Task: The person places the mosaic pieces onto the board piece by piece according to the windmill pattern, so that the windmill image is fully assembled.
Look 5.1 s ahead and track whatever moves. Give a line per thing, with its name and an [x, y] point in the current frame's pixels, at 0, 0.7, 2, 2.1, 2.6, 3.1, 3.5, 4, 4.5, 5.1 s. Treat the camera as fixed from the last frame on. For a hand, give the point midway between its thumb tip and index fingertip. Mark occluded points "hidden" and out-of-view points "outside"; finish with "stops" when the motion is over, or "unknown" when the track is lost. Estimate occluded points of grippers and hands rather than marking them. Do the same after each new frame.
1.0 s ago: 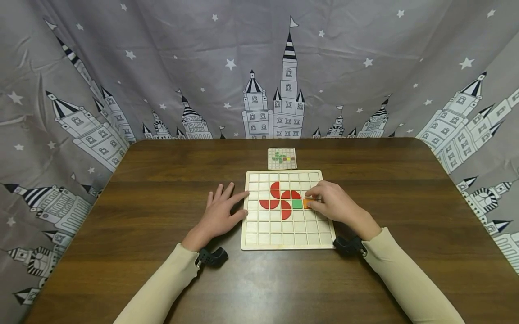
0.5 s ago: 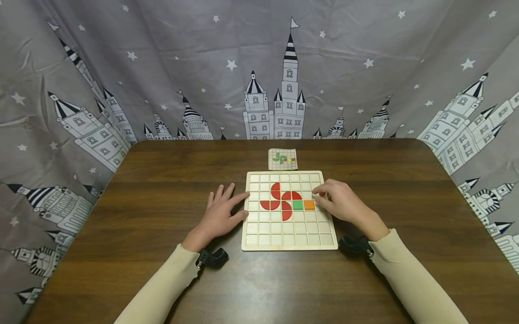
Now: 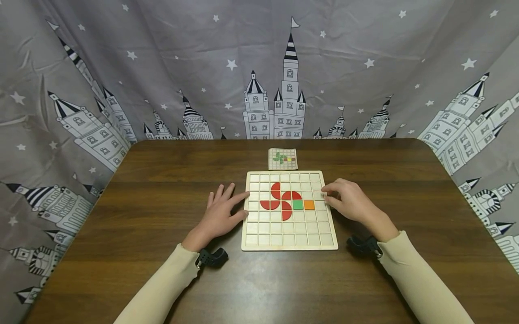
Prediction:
right hand: [314, 195] [323, 201] [323, 204] [323, 205] [324, 206] [325, 208] [326, 208] [326, 206] [319, 204] [316, 204]

